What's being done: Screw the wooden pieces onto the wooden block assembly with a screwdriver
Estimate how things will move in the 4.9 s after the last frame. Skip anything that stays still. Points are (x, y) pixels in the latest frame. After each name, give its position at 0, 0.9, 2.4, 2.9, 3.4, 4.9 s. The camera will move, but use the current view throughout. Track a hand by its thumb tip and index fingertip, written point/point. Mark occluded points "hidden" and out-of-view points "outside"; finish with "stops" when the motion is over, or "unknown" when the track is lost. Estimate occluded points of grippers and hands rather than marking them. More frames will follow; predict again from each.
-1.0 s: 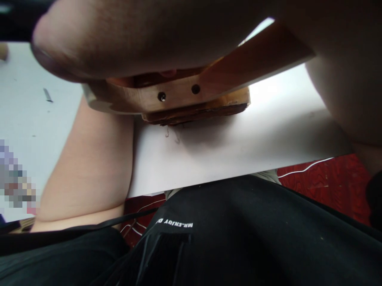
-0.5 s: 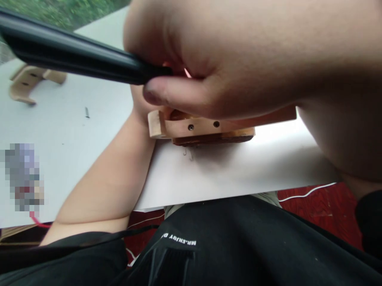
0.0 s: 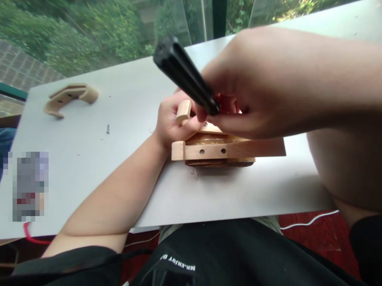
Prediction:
black-handled screwdriver: (194, 86) (278, 27) (255, 69) (251, 71) (251, 71) (232, 77)
right hand: (207, 115)/(210, 116) (244, 75)/(245, 48) (243, 87)/(254, 72) (238, 96)/(245, 76) (238, 94)/(244, 78) (210, 97)/(222, 103)

